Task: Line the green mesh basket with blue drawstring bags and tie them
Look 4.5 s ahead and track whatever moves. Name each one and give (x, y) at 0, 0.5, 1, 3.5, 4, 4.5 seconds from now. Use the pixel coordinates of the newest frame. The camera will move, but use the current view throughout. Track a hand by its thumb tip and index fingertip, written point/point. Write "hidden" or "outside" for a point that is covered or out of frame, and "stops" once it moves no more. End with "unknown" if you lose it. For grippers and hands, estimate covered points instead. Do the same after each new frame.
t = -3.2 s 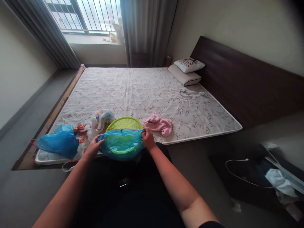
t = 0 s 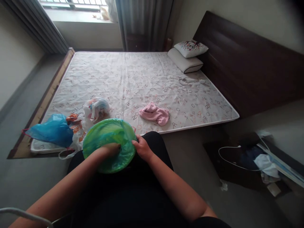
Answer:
green mesh basket: (110, 145) (119, 128) (118, 120) stops
thin blue drawstring bag: (113, 149) (119, 130) (118, 123) stops
white and orange plastic bag: (97, 109) (97, 109) (97, 109) hidden (136, 130) (123, 113)
left hand: (121, 152)/(118, 151) (100, 138)/(101, 135) (97, 149)/(99, 149) unknown
right hand: (131, 140)/(130, 139) (137, 128)/(137, 127) (139, 130)/(141, 128) (145, 129)/(144, 130) (138, 136)/(143, 129) (124, 124)/(120, 124)

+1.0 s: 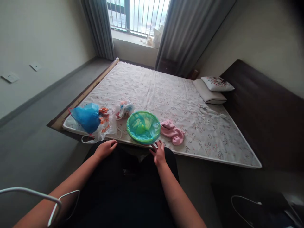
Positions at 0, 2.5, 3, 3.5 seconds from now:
white and orange plastic bag: (123, 110) hidden (156, 140) (148, 121)
right hand: (158, 141)/(159, 140) (163, 142)/(162, 143) (160, 146)/(164, 141) (149, 130)/(146, 129)

